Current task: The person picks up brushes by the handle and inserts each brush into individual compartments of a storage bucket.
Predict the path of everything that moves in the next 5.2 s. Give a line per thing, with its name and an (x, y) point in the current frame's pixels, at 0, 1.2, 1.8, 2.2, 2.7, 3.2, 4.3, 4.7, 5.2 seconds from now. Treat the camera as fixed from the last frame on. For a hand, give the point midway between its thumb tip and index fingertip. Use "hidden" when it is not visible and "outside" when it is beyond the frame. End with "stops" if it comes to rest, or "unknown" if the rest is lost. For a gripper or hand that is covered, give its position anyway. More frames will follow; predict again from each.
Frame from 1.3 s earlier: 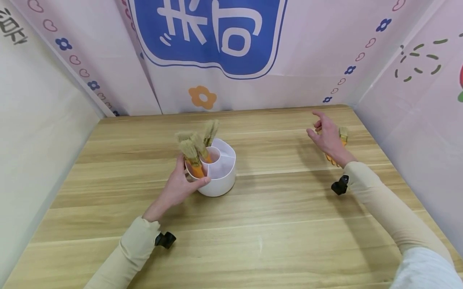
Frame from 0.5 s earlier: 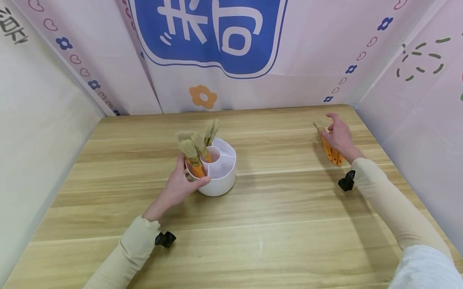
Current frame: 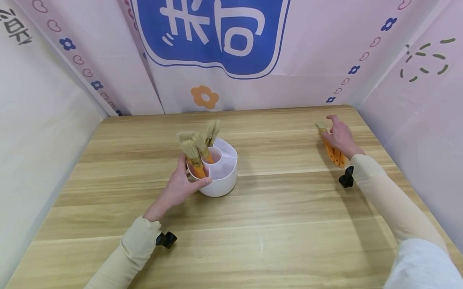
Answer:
orange-handled paintbrush: (327, 142) (324, 139) (327, 139) (330, 136) (330, 128) (324, 119) (293, 129) (282, 130) (270, 130)
right hand: (319, 125) (313, 124) (314, 123) (315, 117) (320, 107) (320, 101) (286, 113) (275, 115) (262, 114)

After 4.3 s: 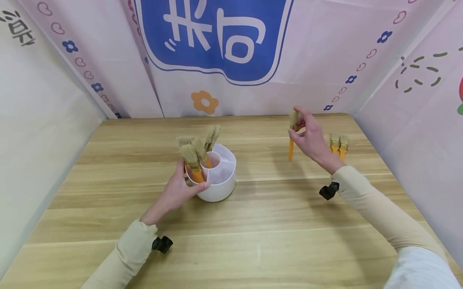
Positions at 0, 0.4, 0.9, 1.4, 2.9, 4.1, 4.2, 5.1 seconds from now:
orange-handled paintbrush: (292, 135) (282, 136) (269, 136) (260, 134) (236, 124) (214, 131) (213, 134) (209, 149)
right hand: (285, 119) (274, 121) (262, 120) (253, 118) (230, 108) (207, 115) (205, 119) (198, 144)

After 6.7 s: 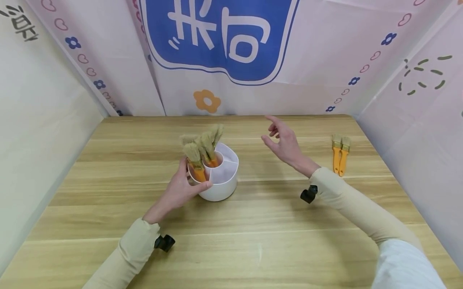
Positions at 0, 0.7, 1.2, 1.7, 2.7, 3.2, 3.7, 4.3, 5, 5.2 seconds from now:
orange-handled paintbrush: (336, 153) (336, 153) (336, 153) (336, 153) (336, 153) (329, 148) (330, 145) (335, 137) (339, 120) (335, 119)
right hand: (257, 127) (290, 126) (308, 127) (319, 130) (329, 134) (325, 134) (325, 135) (326, 126) (332, 113) (328, 113)

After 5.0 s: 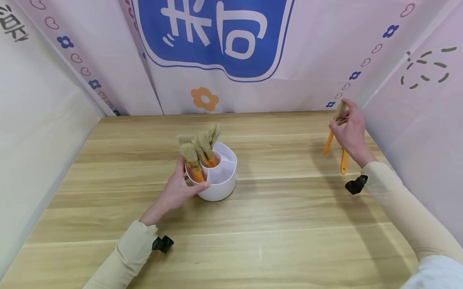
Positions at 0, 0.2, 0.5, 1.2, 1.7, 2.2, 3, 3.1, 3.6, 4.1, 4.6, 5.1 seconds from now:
orange-handled paintbrush: (333, 128) (329, 128) (323, 130) (312, 135) (300, 137) (288, 137) (274, 140) (272, 140) (267, 142) (261, 144) (251, 143) (242, 140)
right hand: (331, 110) (327, 110) (321, 111) (306, 115) (294, 117) (282, 117) (269, 120) (267, 120) (260, 121) (255, 123) (246, 122) (239, 120)

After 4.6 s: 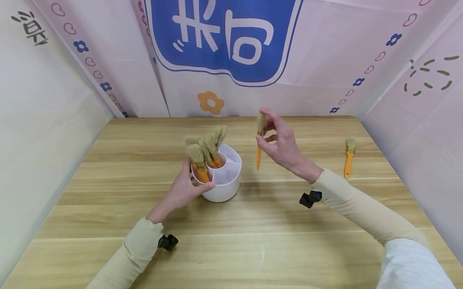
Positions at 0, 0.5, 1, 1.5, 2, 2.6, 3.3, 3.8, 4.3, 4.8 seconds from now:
orange-handled paintbrush: (260, 140) (253, 137) (247, 132) (239, 127) (229, 134) (221, 142) (219, 147) (218, 148) (216, 150) (215, 152)
right hand: (252, 124) (246, 122) (239, 116) (236, 114) (226, 119) (214, 131) (210, 139) (210, 140) (207, 144) (206, 150)

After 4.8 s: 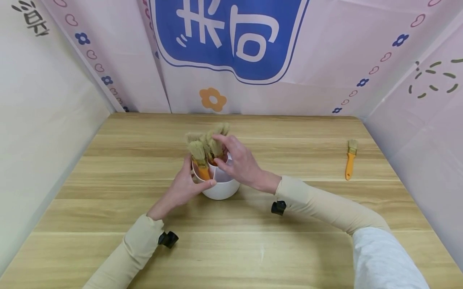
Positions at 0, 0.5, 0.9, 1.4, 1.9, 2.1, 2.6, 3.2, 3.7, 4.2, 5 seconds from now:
orange-handled paintbrush: (351, 159) (351, 159) (351, 159) (351, 159) (351, 159) (351, 159) (351, 159) (351, 158) (351, 158) (350, 156) (358, 147)
right hand: (208, 148) (214, 144) (244, 134) (273, 133) (294, 135) (302, 136) (321, 139) (336, 144) (344, 145) (344, 142) (351, 129)

